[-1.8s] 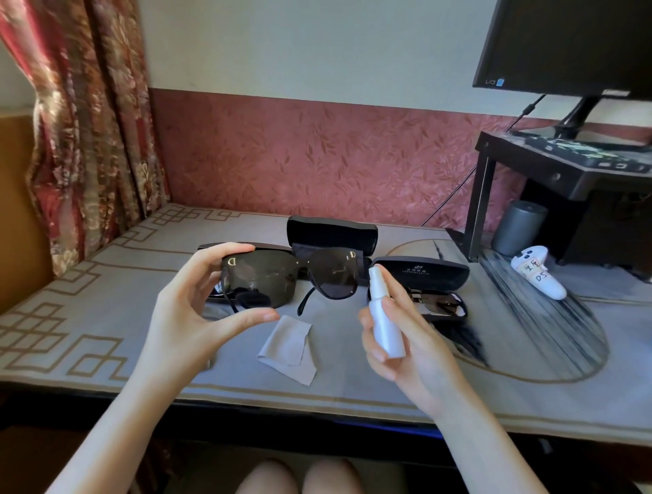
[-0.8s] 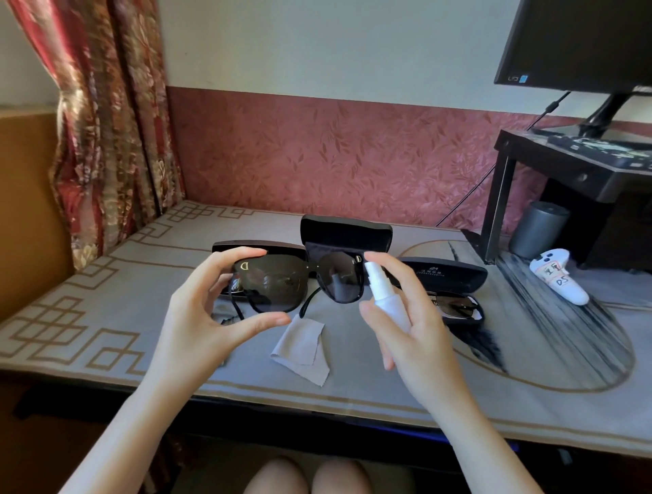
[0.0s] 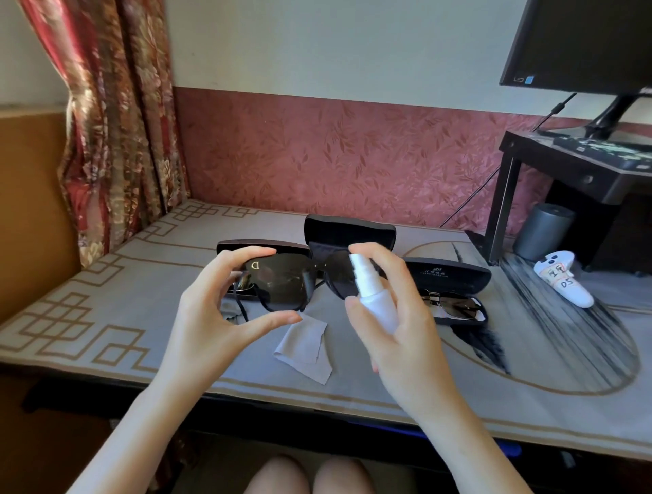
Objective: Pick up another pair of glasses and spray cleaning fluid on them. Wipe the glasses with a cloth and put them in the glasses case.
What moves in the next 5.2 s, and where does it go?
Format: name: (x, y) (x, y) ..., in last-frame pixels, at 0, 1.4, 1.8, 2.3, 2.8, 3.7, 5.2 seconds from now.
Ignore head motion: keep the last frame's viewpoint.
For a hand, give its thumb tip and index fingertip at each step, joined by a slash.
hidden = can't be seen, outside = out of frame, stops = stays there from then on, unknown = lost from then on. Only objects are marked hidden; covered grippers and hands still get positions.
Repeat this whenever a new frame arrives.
black sunglasses: (311, 274) (306, 280) (307, 276) (305, 275) (279, 269) (247, 262) (238, 260)
small white spray bottle: (375, 297) (346, 305) (388, 295) (407, 288) (421, 325) (397, 326) (397, 326)
darker gray cleaning cloth: hidden hidden hidden hidden (219, 340) (219, 340) (303, 291)
left hand: (301, 320)/(281, 250) (303, 322)/(281, 259) (298, 323)/(277, 259) (295, 320)/(273, 257) (267, 314)/(241, 249) (232, 306)/(204, 243) (228, 303)/(194, 243)
right hand: (350, 299)/(350, 253) (327, 307)/(318, 266) (366, 296)/(363, 254) (383, 285)/(390, 244) (403, 320)/(426, 275) (279, 342)/(273, 334) (329, 273)/(319, 276)

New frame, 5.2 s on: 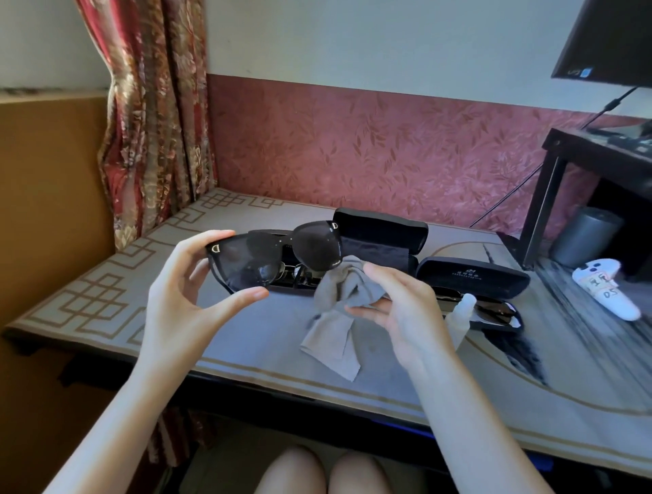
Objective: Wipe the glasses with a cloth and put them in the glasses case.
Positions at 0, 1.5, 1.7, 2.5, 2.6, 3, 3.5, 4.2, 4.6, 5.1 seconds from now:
black sunglasses: (278, 251) (291, 257) (301, 262) (324, 259) (324, 261) (324, 267) (329, 260) (337, 263) (337, 267) (322, 277)
darker gray cleaning cloth: (346, 286) (339, 265) (349, 271) (386, 261) (388, 267) (371, 271) (393, 262) (395, 264) (390, 279) (363, 284)
left hand: (267, 294)/(235, 231) (283, 296)/(259, 234) (290, 302)/(269, 236) (303, 295)/(287, 231) (302, 298)/(285, 233) (312, 304)/(295, 236) (309, 296)/(292, 230) (313, 300)/(298, 232) (317, 301)/(300, 237) (325, 305)/(307, 243)
right hand: (363, 269)/(353, 271) (354, 229)/(332, 240) (323, 299)/(314, 260) (373, 270)/(349, 246) (374, 292)/(349, 250) (334, 274)/(347, 271) (375, 276)/(356, 243) (378, 246)/(357, 244) (369, 300)/(354, 255) (316, 264)/(320, 276)

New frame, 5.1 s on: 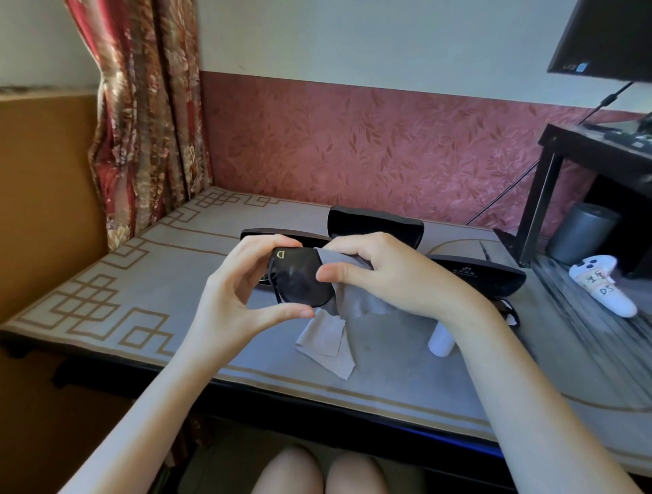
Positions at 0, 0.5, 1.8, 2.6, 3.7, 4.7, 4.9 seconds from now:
black sunglasses: (314, 277) (315, 275) (338, 272) (335, 266) (335, 281) stops
darker gray cleaning cloth: (351, 285) (346, 271) (295, 280) (294, 238) (291, 290) (278, 288) (280, 297)
left hand: (317, 305)/(299, 242) (313, 305)/(292, 236) (294, 295)/(321, 252) (310, 245)/(323, 247) (324, 293)/(305, 292) (305, 306)/(310, 270) (322, 299)/(309, 283)
right hand: (307, 264)/(312, 275) (355, 296)/(344, 239) (354, 312)/(349, 255) (356, 310)/(357, 251) (349, 323)/(346, 262) stops

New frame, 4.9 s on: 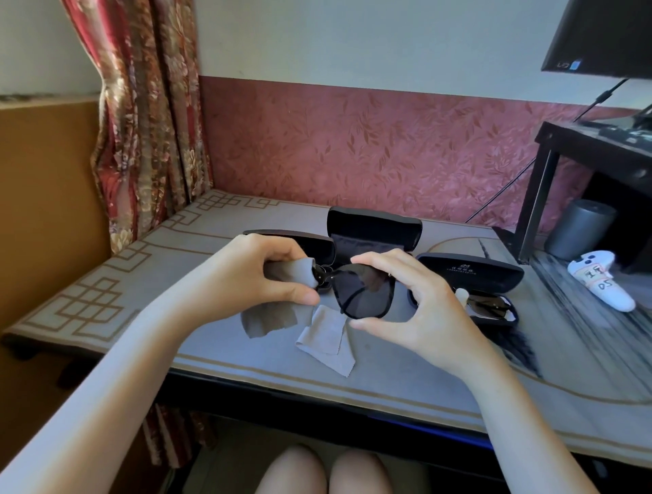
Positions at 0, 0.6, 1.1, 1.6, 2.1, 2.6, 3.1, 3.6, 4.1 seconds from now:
black sunglasses: (331, 278) (331, 270) (331, 258) (321, 270) (321, 273) (319, 277) (325, 276) (335, 271) (323, 281)
darker gray cleaning cloth: (280, 295) (272, 267) (273, 294) (270, 284) (256, 269) (256, 269) (274, 283) (226, 247) (267, 260)
left hand: (321, 297)/(308, 282) (282, 232)/(275, 260) (240, 261)/(279, 279) (281, 291)/(287, 276) (257, 264)/(267, 261) (250, 240)/(259, 283) (291, 278)/(288, 272) (232, 235)/(240, 231) (283, 256)/(283, 255)
right hand: (349, 322)/(346, 265) (349, 315)/(352, 258) (343, 304)/(352, 251) (332, 317)/(339, 265) (336, 321)/(338, 273) (335, 327)/(336, 273) (339, 325)/(344, 277) (352, 322)/(354, 269) (343, 331)/(340, 275)

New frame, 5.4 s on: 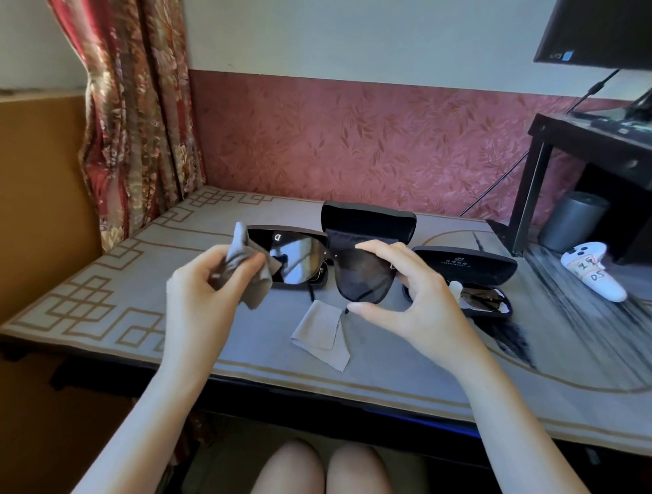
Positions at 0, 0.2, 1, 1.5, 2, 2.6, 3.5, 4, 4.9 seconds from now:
black sunglasses: (331, 261) (336, 253) (301, 263) (287, 252) (280, 264) (283, 271) (285, 273) stops
darker gray cleaning cloth: (246, 267) (265, 305) (259, 329) stops
pale whitish cleaning cloth: (322, 333) (322, 333) (322, 333) (322, 333) (319, 334) (330, 341) (333, 339) (329, 359) (332, 343)
left hand: (256, 257)/(261, 267) (276, 300)/(271, 312) (285, 301)/(276, 220) (270, 287)/(258, 226) (267, 301)/(256, 241) (271, 307)/(265, 248) (274, 309)/(265, 250) stops
right hand: (348, 304)/(350, 253) (351, 297)/(357, 247) (325, 304)/(320, 247) (330, 288)/(337, 218) (323, 337)/(320, 337) (336, 322)/(335, 331) (335, 324)/(329, 329) (337, 340)/(326, 339) (355, 288)/(352, 294)

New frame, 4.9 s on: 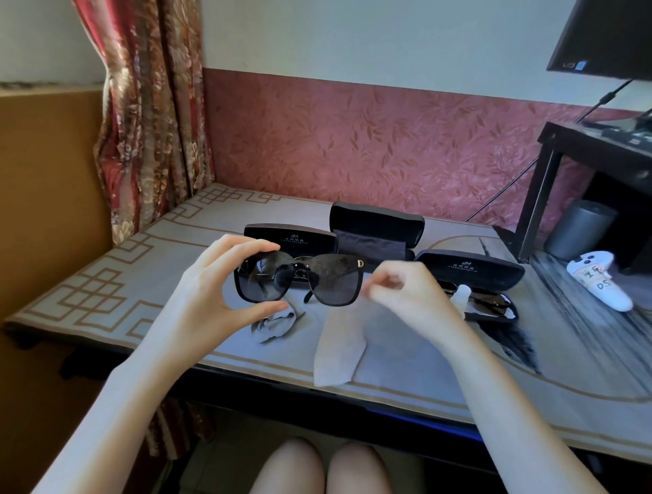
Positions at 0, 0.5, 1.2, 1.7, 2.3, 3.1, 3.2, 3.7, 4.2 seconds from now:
black sunglasses: (301, 272) (300, 269) (305, 272) (315, 277) (313, 270) (319, 283) (318, 284) (314, 279) (325, 277)
pale whitish cleaning cloth: (341, 341) (324, 254) (353, 288) (369, 299) (383, 284) (342, 294) (342, 286) (335, 290) (371, 274)
left hand: (288, 308)/(283, 247) (289, 306)/(281, 246) (290, 308)/(284, 245) (299, 310)/(298, 248) (300, 302)/(293, 238) (314, 312)/(313, 254) (315, 314)/(313, 254) (313, 310)/(311, 253) (307, 308)/(303, 247)
right hand: (364, 288)/(362, 294) (332, 243)/(328, 255) (338, 299)/(350, 292) (355, 319)/(350, 297) (368, 278)/(337, 257) (320, 275)/(319, 297) (321, 263)/(316, 294) (308, 285)/(321, 298) (360, 263)/(344, 282)

